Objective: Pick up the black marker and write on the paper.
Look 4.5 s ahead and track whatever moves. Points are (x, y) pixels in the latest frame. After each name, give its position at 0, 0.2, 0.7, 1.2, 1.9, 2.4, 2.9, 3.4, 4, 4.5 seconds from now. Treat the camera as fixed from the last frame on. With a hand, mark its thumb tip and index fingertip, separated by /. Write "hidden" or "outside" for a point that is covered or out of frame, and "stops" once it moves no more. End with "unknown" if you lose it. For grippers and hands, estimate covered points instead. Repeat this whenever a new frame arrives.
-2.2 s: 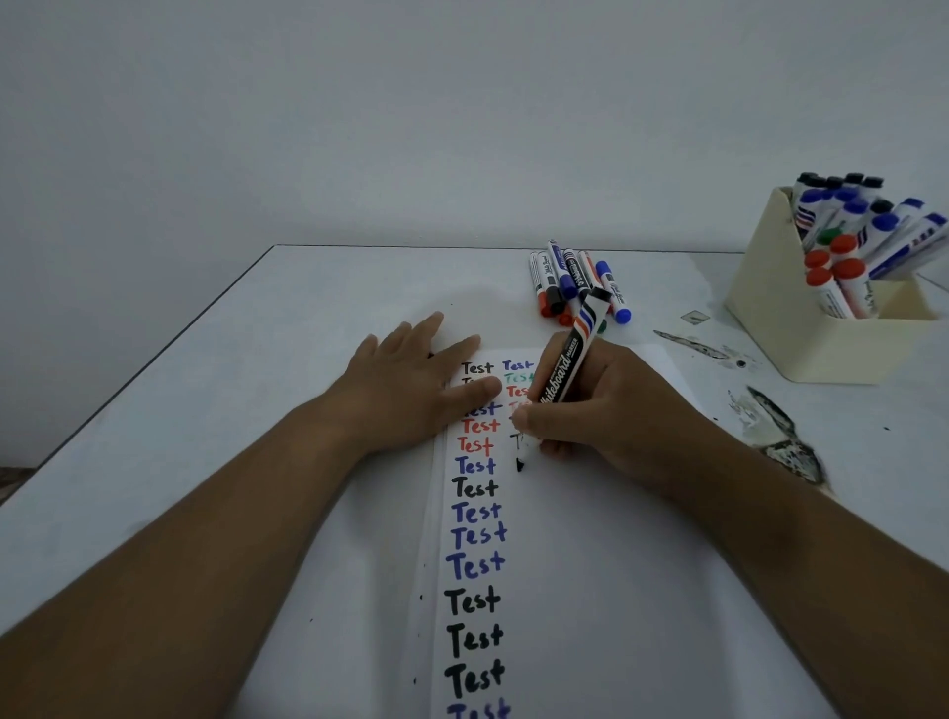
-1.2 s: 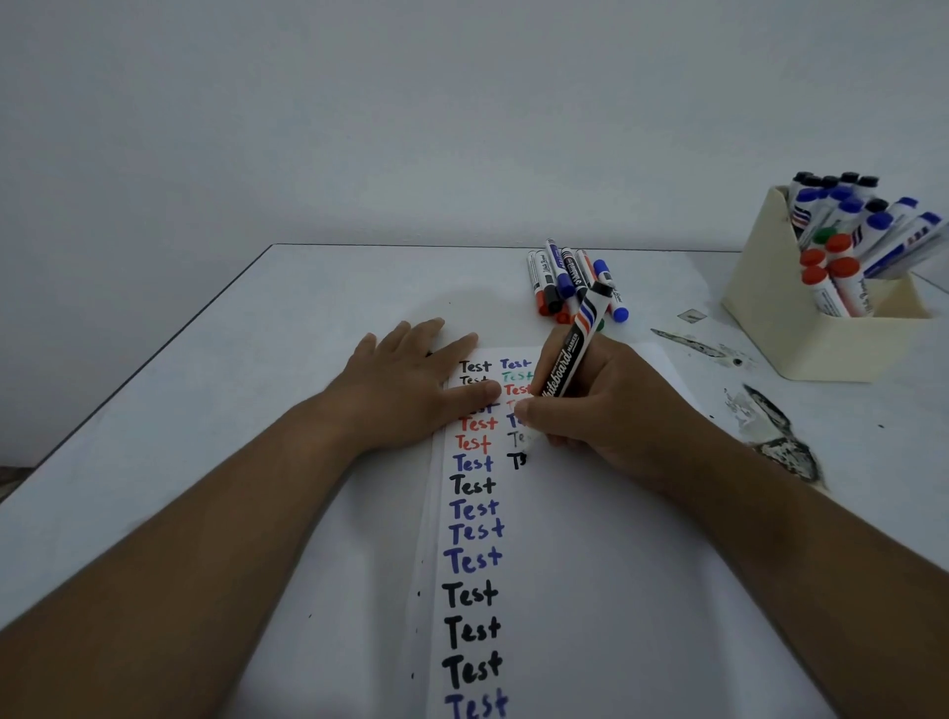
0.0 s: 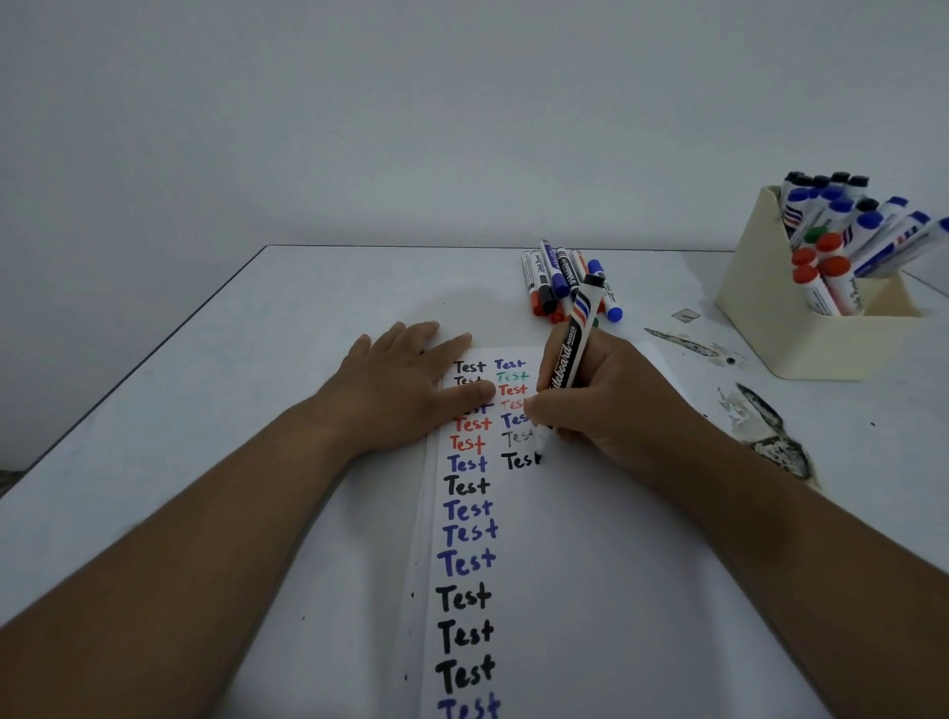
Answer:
black marker with striped black label: (568, 362) (570, 357) (608, 328) (592, 333) (574, 344) (579, 336) (634, 285) outside (915, 113) (873, 151)
black marker cap: hidden hidden (429, 342) (462, 351) (473, 353) (497, 353) (558, 322) (858, 121) (856, 171) hidden
left hand: (492, 384)/(466, 331) (479, 372)/(451, 325) (451, 346)/(451, 312) (489, 370)/(489, 322) (498, 354)/(512, 290) (537, 379)/(515, 273) (525, 386)/(478, 324) (529, 384)/(482, 323) stops
right hand: (519, 405)/(541, 387) (523, 403)/(543, 385) (549, 347)/(565, 337) (559, 336)/(561, 322) (542, 350)/(541, 330) (551, 340)/(551, 328) (629, 278)/(709, 206) outside (932, 99)/outside (884, 137)/(919, 42)

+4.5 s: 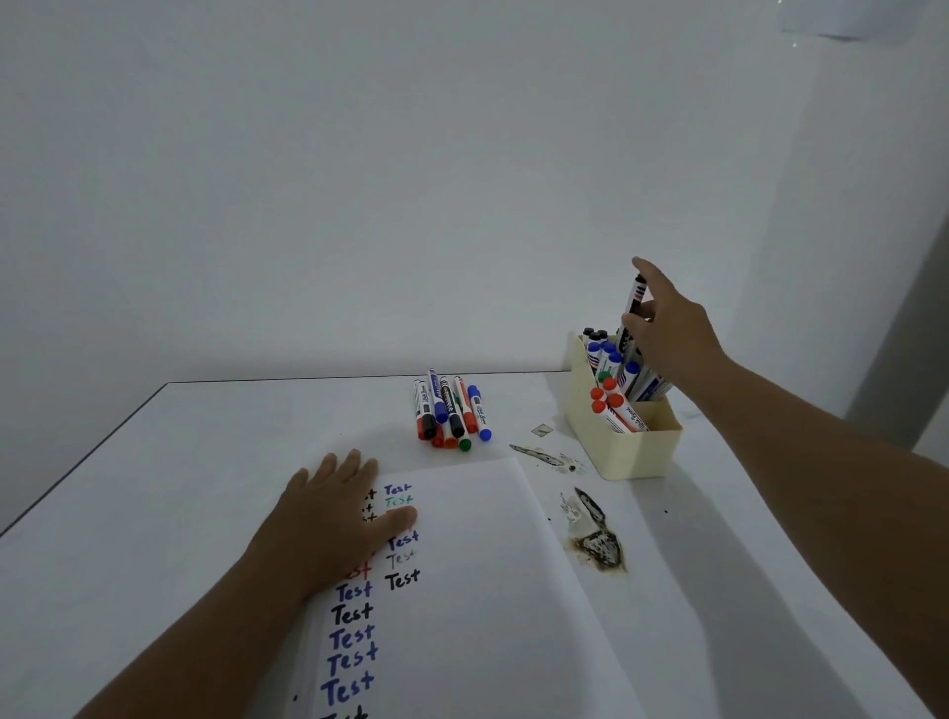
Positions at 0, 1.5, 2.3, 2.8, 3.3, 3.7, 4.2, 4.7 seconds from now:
black marker with white barrel: (426, 406) (426, 406) (425, 408) (423, 406) (424, 427) (452, 455) stops
black marker cap: (429, 426) (429, 426) (428, 428) (419, 422) (390, 452) (398, 484) (391, 486) (383, 488)
left hand: (409, 509)/(375, 451) (413, 508)/(377, 453) (442, 431)/(439, 407) (426, 427)/(426, 402) (398, 469)/(388, 464) (416, 488)/(417, 459) (416, 471)/(419, 478) (425, 461)/(418, 487)
right hand: (633, 313)/(638, 260) (468, 455)/(466, 419) (471, 457)/(466, 431) (473, 456)/(470, 431) (461, 435)/(485, 395) (458, 451)/(464, 433) (438, 456)/(447, 437) (438, 447)/(445, 436)

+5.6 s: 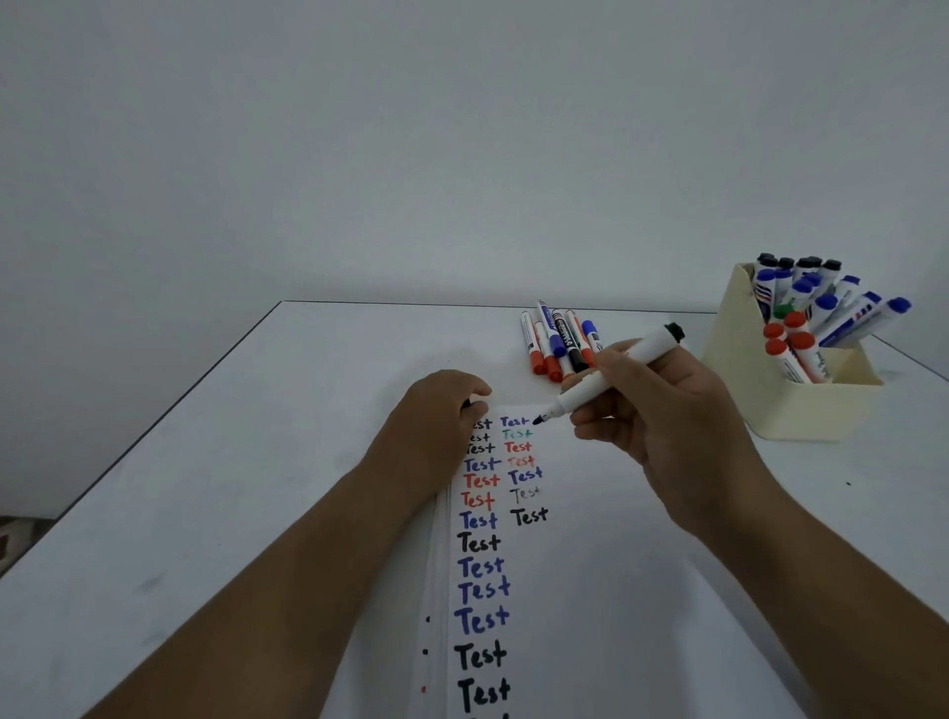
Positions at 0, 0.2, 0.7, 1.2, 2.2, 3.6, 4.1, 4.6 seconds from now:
black marker with white barrel: (609, 374) (575, 397) (596, 462) (585, 480) (596, 473) (604, 475) (629, 445) (645, 423)
black marker cap: (466, 403) (463, 403) (456, 403) (449, 403) (449, 403) (449, 403) (447, 382) (487, 364)
left hand: (478, 397)/(485, 391) (466, 396)/(480, 377) (491, 410)/(458, 362) (518, 447)/(476, 388) (518, 449)/(479, 387) (518, 450)/(479, 390) (521, 427)/(484, 376) (472, 364)/(493, 354)
right hand: (604, 357)/(591, 364) (549, 418)/(559, 392) (558, 480)/(573, 462) (542, 494)/(551, 495) (552, 487)/(562, 494) (561, 489)/(576, 498) (588, 447)/(594, 432) (615, 431)/(610, 409)

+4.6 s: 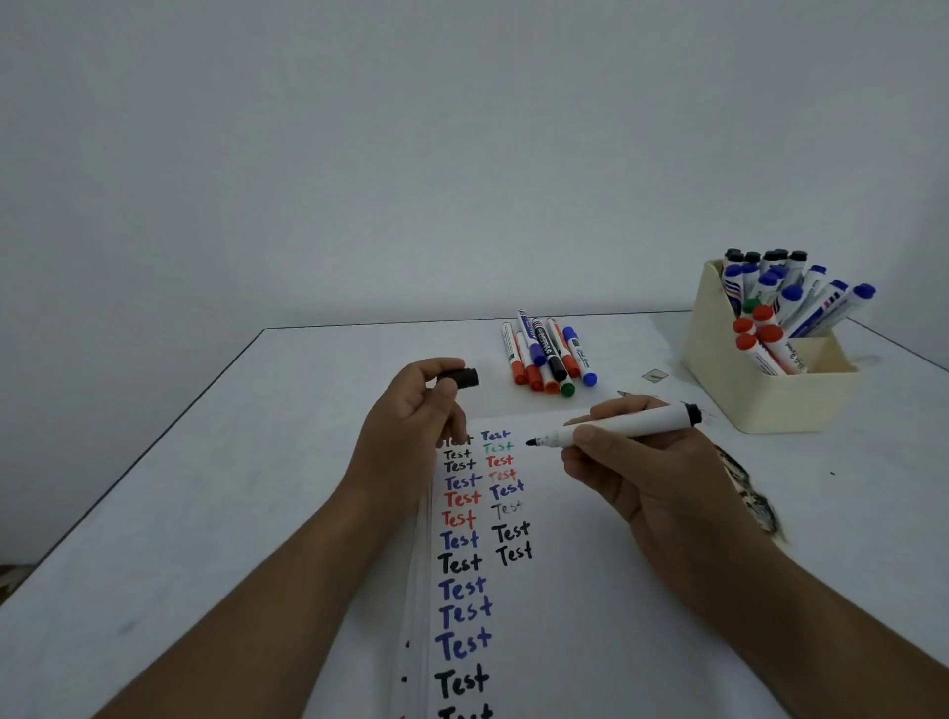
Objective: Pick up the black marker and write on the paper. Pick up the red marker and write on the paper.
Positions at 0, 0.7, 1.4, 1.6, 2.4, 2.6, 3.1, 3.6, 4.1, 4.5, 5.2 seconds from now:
black marker with white barrel: (615, 427) (602, 425) (605, 430) (588, 426) (832, 191) (826, 189) (803, 214) (829, 199) (773, 222) (759, 267) hidden
black marker cap: (458, 378) (514, 410) (524, 420) (518, 413) (797, 242) (789, 237) (789, 260) (805, 252) (754, 256) hidden hidden
left hand: (445, 380)/(465, 367) (488, 400)/(523, 407) (504, 412)/(531, 407) (481, 390)/(507, 376) (500, 421)/(475, 391) (503, 422)/(476, 394) stops
right hand: (584, 437)/(582, 415) (585, 428)/(578, 405) (583, 440)/(581, 409) (564, 432)/(571, 406) (840, 183)/(863, 105) (824, 181)/(850, 114) (790, 214)/(806, 165) (814, 185)/(840, 135) (779, 202)/(775, 182) (767, 256)/(754, 232) (589, 287)/(561, 258)

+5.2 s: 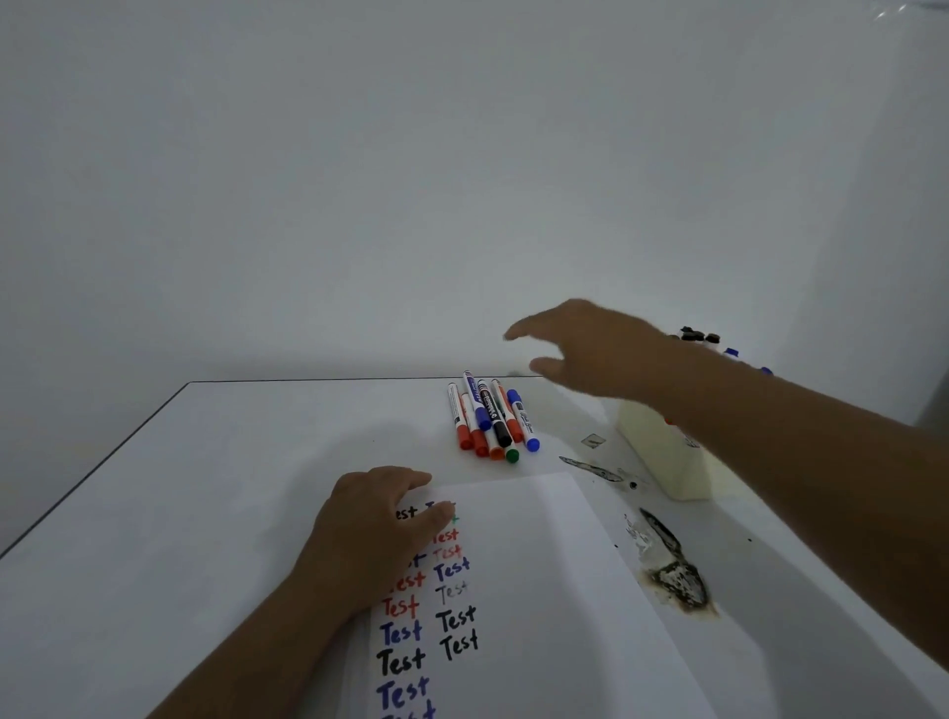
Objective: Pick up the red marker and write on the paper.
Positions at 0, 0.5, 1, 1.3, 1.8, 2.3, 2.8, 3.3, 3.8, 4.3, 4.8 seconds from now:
red marker with white barrel: (458, 415) (458, 415) (458, 415) (458, 415) (407, 425) (445, 445) (459, 492) (505, 480) (507, 475) (537, 466) (522, 558)
red marker cap: (464, 437) (464, 437) (464, 437) (464, 437) (412, 444) (493, 434) (493, 564) (432, 510) hidden hidden hidden
left hand: (448, 497)/(426, 467) (447, 497)/(425, 466) (450, 499)/(426, 468) (447, 494)/(422, 465) (384, 472)/(367, 447) (410, 454)/(406, 451) (446, 467)/(411, 404) (467, 506)/(477, 485) (472, 492)/(470, 488) (407, 454)/(420, 430) (435, 498)/(416, 477)
right hand: (532, 361)/(506, 331) (476, 420)/(462, 398) (479, 426)/(471, 428) (443, 420)/(414, 398) (432, 429)/(400, 430) (466, 442)/(470, 432) (462, 521)/(448, 459) (502, 475)/(501, 458) (516, 466)/(506, 456) (550, 423)/(527, 449) (458, 622)/(459, 599)

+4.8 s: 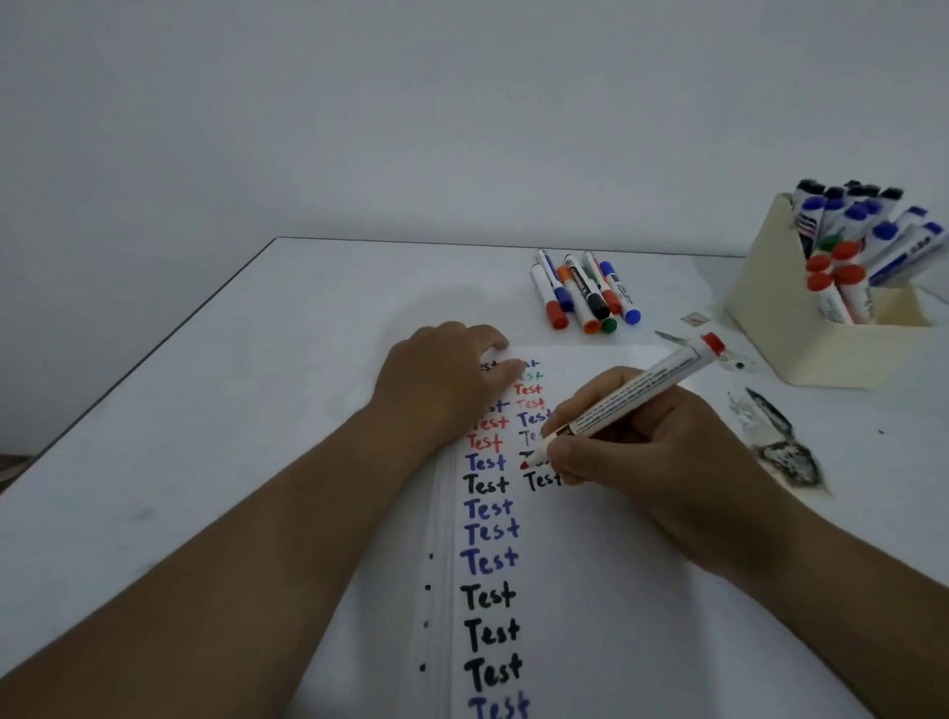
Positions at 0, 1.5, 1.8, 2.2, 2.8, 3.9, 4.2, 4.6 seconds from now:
red marker with white barrel: (626, 400) (637, 425) (627, 431) (634, 427) (634, 425) (682, 383) (726, 357) (701, 354)
red marker cap: hidden hidden hidden hidden hidden (495, 335) (541, 340) (577, 345)
left hand: (521, 354)/(500, 335) (521, 357)/(498, 337) (520, 358)/(499, 337) (520, 358)/(499, 340) (520, 358)/(499, 338) (492, 329)/(496, 278) (537, 358)/(540, 270) (562, 369)/(575, 274)
right hand: (551, 452)/(553, 432) (551, 456)/(577, 455) (542, 467)/(568, 469) (551, 464)/(579, 464) (550, 463)/(578, 461) (591, 398)/(601, 392) (653, 360)/(643, 343) (634, 364)/(627, 351)

